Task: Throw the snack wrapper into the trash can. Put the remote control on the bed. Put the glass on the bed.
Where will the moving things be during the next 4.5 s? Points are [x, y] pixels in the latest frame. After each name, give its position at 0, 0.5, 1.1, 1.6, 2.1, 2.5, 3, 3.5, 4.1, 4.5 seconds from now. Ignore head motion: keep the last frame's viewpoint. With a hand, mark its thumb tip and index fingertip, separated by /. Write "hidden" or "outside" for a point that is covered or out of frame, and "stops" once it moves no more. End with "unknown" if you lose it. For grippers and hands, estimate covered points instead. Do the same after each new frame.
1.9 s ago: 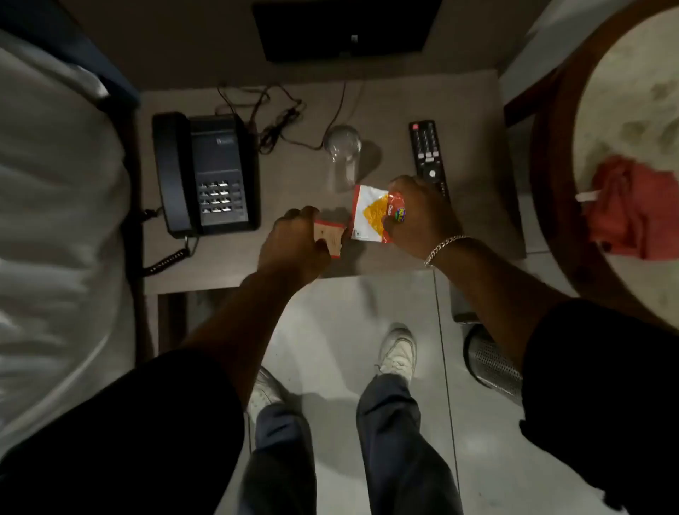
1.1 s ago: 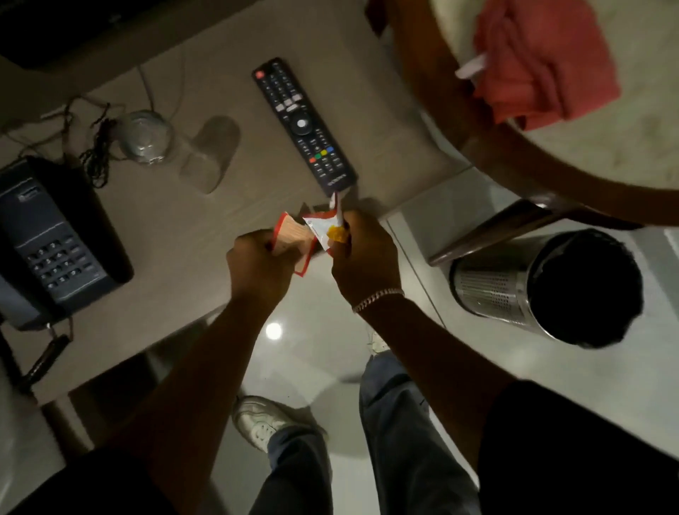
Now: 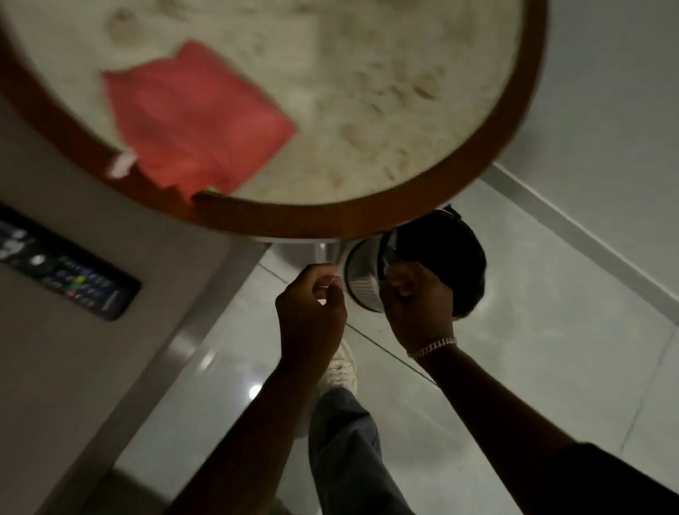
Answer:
black remote control: [51, 265] [51, 265] outside outside hidden hidden hidden hidden hidden hidden
left hand: [323, 286]/[328, 274] [18, 323]/[3, 308] outside outside unknown
right hand: [375, 282]/[379, 279] [78, 275]/[88, 257] [19, 306]/[5, 269] outside unknown

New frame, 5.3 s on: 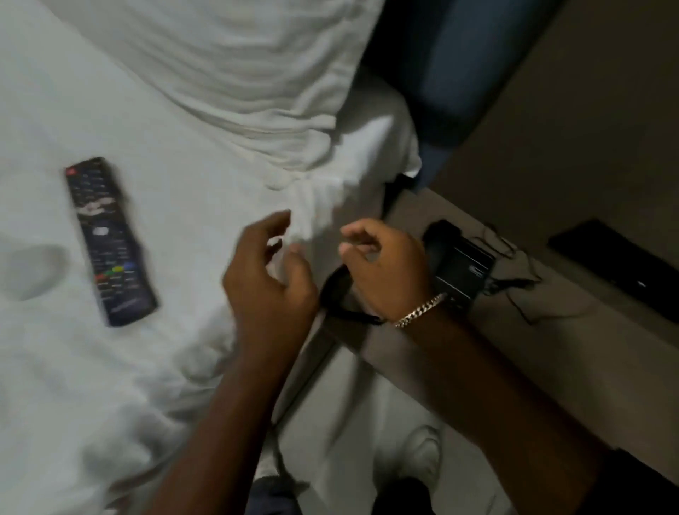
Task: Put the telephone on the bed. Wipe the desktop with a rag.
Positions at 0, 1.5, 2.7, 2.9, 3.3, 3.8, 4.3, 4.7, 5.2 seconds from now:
black corded telephone: [456, 265] [163, 170] hidden hidden hidden hidden hidden hidden hidden
red rag: outside outside outside outside outside [533, 332] [540, 320] [565, 340] [646, 399]
left hand: [286, 248]/[284, 216] [138, 178]/[140, 171] outside outside outside [527, 352]/[539, 328] [522, 294]/[515, 256] [570, 341]/[561, 301] [596, 350]/[587, 306]
right hand: [345, 246]/[343, 236] [231, 163]/[233, 167] outside outside outside [560, 349]/[571, 332] [555, 335]/[576, 316] [600, 361]/[629, 347] [662, 406]/outside

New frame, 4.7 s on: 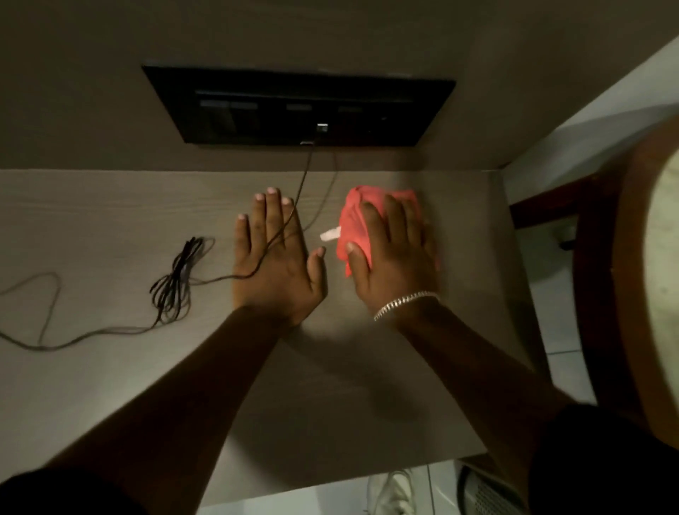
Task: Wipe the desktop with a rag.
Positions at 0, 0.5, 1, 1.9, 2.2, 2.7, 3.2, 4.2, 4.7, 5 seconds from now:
red rag: [380, 228] [498, 248] [494, 303] [378, 345] [350, 306] [229, 241] [35, 228] [84, 411] [89, 506] [204, 435]
left hand: [341, 250]/[308, 204] [372, 240]/[337, 190] [333, 294]/[290, 245] [285, 351]/[241, 300] [245, 324]/[204, 273] [131, 263]/[91, 214] [8, 280]/outside [146, 407]/[129, 352] [136, 485]/[132, 419] [240, 434]/[241, 365]
right hand: [389, 247]/[409, 207] [473, 251]/[506, 221] [468, 302]/[491, 263] [350, 348]/[369, 298] [323, 305]/[343, 259] [212, 256]/[221, 206] [36, 262]/[16, 210] [178, 284]/[178, 227] [208, 310]/[202, 258] [249, 311]/[229, 285]

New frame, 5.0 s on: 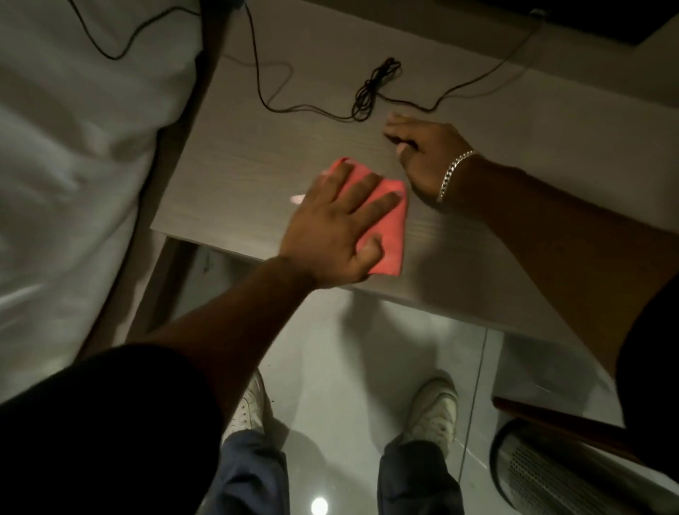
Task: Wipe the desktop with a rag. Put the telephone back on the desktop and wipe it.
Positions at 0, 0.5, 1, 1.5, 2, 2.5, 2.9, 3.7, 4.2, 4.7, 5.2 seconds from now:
black corded telephone: hidden outside outside outside [230, 65] [308, 101] [300, 80] stops
red rag: [363, 218] [365, 178] [318, 157] [253, 127] [253, 127] [253, 127] [352, 119] outside outside [198, 50] outside
left hand: [381, 236]/[388, 192] [290, 185]/[276, 134] unknown
right hand: [408, 149]/[392, 127] [345, 210]/[337, 178] outside outside [274, 53]/[297, 2] [325, 133]/[352, 107] [324, 229]/[356, 182] [304, 49]/outside [282, 83]/[276, 25] [252, 172]/[232, 114] [299, 101]/[304, 64]

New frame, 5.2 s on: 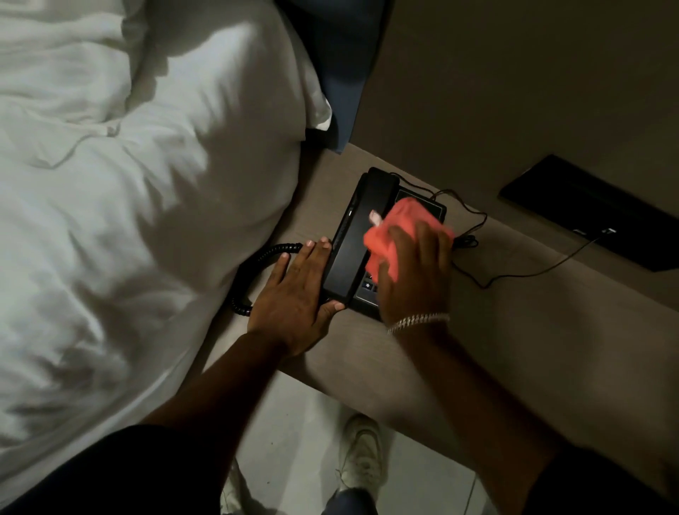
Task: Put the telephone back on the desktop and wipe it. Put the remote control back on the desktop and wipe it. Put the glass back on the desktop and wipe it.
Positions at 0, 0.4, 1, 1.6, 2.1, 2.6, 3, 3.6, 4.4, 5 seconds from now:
black remote control: outside outside outside outside outside outside outside [663, 424] outside outside
red rag: [403, 236] [389, 294] hidden hidden hidden hidden outside outside outside hidden
left hand: [343, 296]/[322, 242] [328, 308]/[316, 251] outside outside outside/[39, 334] [570, 435]/[626, 461] [618, 406]/[674, 448] [616, 402]/[601, 400] [411, 374]/[424, 359] outside
right hand: [382, 269]/[391, 237] [353, 316]/[379, 263] [92, 378]/[50, 276] outside outside [601, 420]/[635, 299] outside/[657, 508] [622, 496]/[628, 461] [479, 432]/[475, 362] outside

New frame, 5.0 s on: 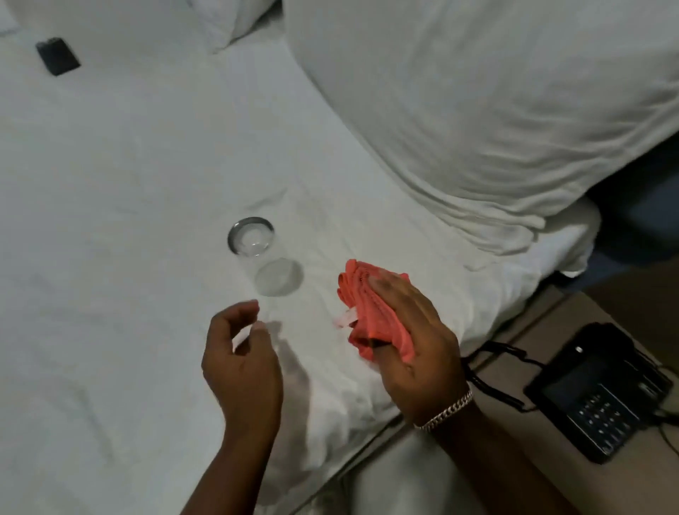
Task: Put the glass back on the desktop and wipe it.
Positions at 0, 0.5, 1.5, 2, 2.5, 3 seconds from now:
clear drinking glass: [259, 252] [280, 238] [651, 497] outside outside outside
red rag: [373, 308] [367, 281] outside outside outside outside
left hand: [259, 319]/[253, 302] [302, 249]/[286, 230] outside outside outside outside
right hand: [369, 333]/[371, 275] [363, 291]/[374, 237] outside outside outside outside

